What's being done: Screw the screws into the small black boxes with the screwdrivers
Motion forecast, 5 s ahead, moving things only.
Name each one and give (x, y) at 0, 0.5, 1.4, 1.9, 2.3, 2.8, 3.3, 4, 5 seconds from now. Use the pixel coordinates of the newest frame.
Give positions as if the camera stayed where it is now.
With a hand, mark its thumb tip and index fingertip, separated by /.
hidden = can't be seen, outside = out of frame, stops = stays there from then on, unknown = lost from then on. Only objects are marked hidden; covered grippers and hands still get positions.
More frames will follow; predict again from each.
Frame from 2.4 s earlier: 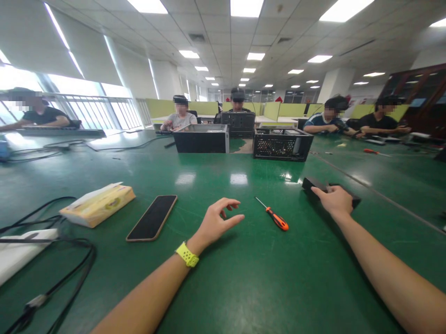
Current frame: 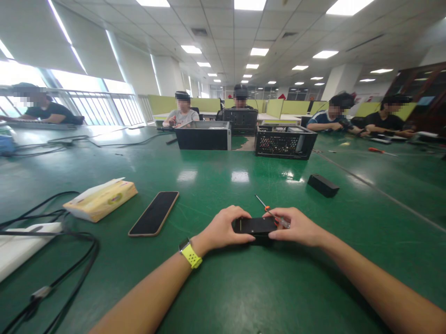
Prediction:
orange and black screwdriver: (268, 210) (268, 210) (279, 197) (290, 196) (291, 196) (280, 197) (268, 184) (272, 179) hidden
clear tester screwdriver: (280, 220) (288, 202) (291, 206) stops
left hand: (255, 240)/(252, 222) (255, 237)/(253, 222) (255, 238)/(253, 221) (254, 238)/(252, 221) (255, 238)/(252, 221) (253, 239)/(251, 222) (259, 228)/(255, 197) (278, 182)/(264, 175) (276, 186)/(272, 175)
right hand: (270, 236)/(263, 222) (289, 206)/(285, 203) (283, 198)/(284, 199) (300, 187)/(297, 183) (300, 187)/(297, 182) (294, 188)/(291, 176) (261, 191)/(267, 186) (266, 242)/(262, 220) (263, 236)/(260, 224)

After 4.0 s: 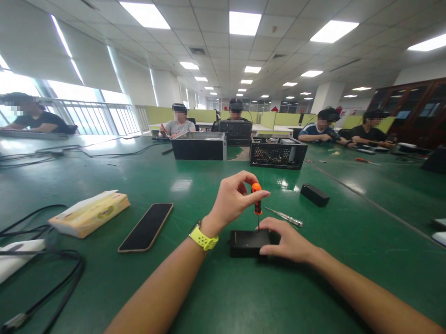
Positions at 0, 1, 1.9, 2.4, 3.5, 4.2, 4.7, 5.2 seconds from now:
orange and black screwdriver: (258, 203) (258, 209) (258, 209) (258, 208) (262, 208) (262, 205) (260, 209) (253, 212)
left hand: (271, 196)/(258, 189) (269, 199)/(265, 189) (267, 200)/(268, 190) (261, 201)/(271, 191) (268, 204)/(269, 188) (268, 205)/(272, 190) (261, 200)/(273, 189) (253, 203)/(257, 197)
right hand: (261, 255)/(257, 233) (259, 249)/(256, 237) stops

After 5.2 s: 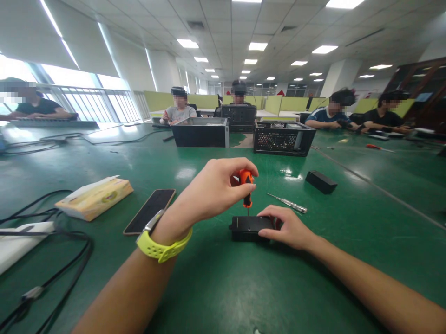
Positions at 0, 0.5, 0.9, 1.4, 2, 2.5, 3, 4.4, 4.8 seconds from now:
left hand: (252, 186)/(257, 180) (252, 188)/(257, 182) (253, 190)/(256, 183) (252, 188)/(255, 181) (254, 189)/(257, 183) (258, 183)/(239, 186) (255, 188)/(257, 180) (251, 188)/(248, 187) (260, 188)/(250, 187)

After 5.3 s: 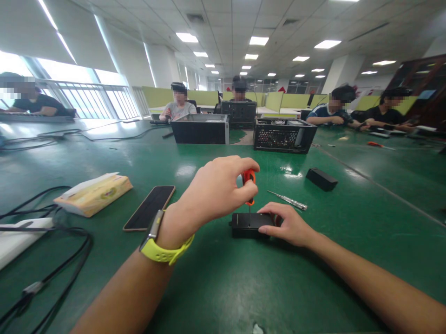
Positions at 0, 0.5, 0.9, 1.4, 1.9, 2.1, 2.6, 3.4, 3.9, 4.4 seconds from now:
small black box: (253, 225) (252, 226) (253, 226) (252, 226) (258, 220) (260, 218) (254, 222) stops
orange and black screwdriver: (249, 190) (246, 190) (247, 189) (249, 193) (263, 194) (250, 204) (218, 220) stops
clear tester screwdriver: (289, 200) (289, 200) (289, 200) (289, 200) (289, 200) (289, 200) (289, 200) (297, 199) stops
left hand: (250, 183)/(257, 175) (259, 183)/(254, 179) (253, 182)/(262, 171) (262, 189)/(265, 186) (270, 198)/(297, 183) (281, 215)/(292, 198) (252, 233)/(246, 217) stops
right hand: (260, 231)/(257, 217) (259, 231)/(256, 218) (258, 231)/(256, 217) (259, 231)/(256, 217) (258, 231)/(258, 218) (260, 230)/(257, 217) (261, 227)/(258, 215) (304, 190)/(304, 192) (301, 195)/(300, 194) (306, 195)/(304, 194)

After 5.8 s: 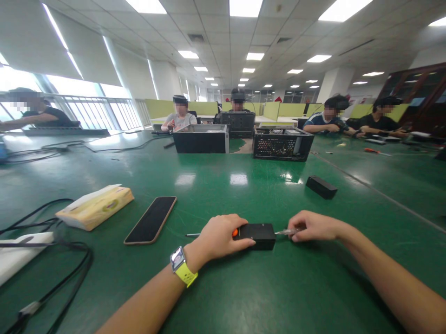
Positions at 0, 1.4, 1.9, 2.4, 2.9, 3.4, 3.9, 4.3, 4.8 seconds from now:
small black box: (321, 187) (321, 187) (321, 187) (321, 187) (321, 187) (321, 187) (322, 186) (312, 190) (261, 236)
small black box: (254, 236) (366, 196) (365, 199) (365, 199) (365, 199) (363, 199) (366, 202) stops
orange and black screwdriver: (220, 233) (216, 225) (216, 225) (217, 226) (217, 227) (218, 227) (218, 227) (216, 227) (216, 231)
clear tester screwdriver: (289, 232) (386, 193) (383, 199) (383, 195) (379, 193) (375, 193) (336, 190) (327, 188) (299, 205)
left hand: (254, 243)/(249, 227) (248, 233)/(242, 217) (246, 228)/(241, 220) (246, 229)/(241, 222) (246, 230)/(243, 223) (246, 230)/(243, 223) (246, 231)/(244, 224) (245, 230)/(243, 222) (249, 248)/(248, 210)
right hand: (293, 241)/(293, 242) (363, 194)/(386, 199) (361, 198)/(384, 203) (360, 194)/(382, 201) (359, 194)/(376, 199) (357, 194)/(379, 196) (324, 188)/(329, 181) (313, 194)/(320, 186) (288, 211)/(284, 211)

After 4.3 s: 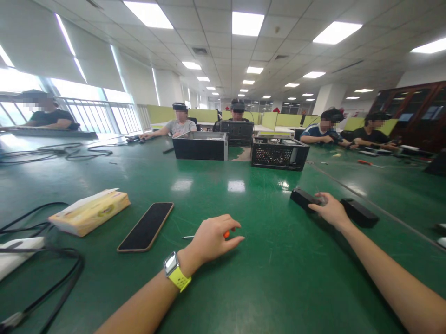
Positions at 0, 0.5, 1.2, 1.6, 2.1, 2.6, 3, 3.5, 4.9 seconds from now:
small black box: (306, 200) (256, 243) stops
orange and black screwdriver: (213, 235) (213, 239) (214, 226) (243, 229) (284, 231) (260, 237) (237, 214) (243, 222) (261, 203)
clear tester screwdriver: (321, 199) (294, 214) (277, 222) (281, 225) stops
left hand: (241, 239)/(240, 230) (245, 257)/(245, 218) (231, 225)/(237, 217) (280, 276)/(286, 278) (276, 272)/(283, 247) (267, 253)/(265, 220) (229, 214)/(224, 199) (235, 221)/(232, 201) (267, 202)/(265, 186)
right hand: (309, 204)/(315, 196) (284, 220)/(280, 220) (280, 226)/(273, 222) (263, 249)/(255, 230) (275, 238)/(270, 229) (270, 240)/(259, 226) (266, 244)/(265, 209) (274, 265)/(259, 232) (268, 265)/(257, 229)

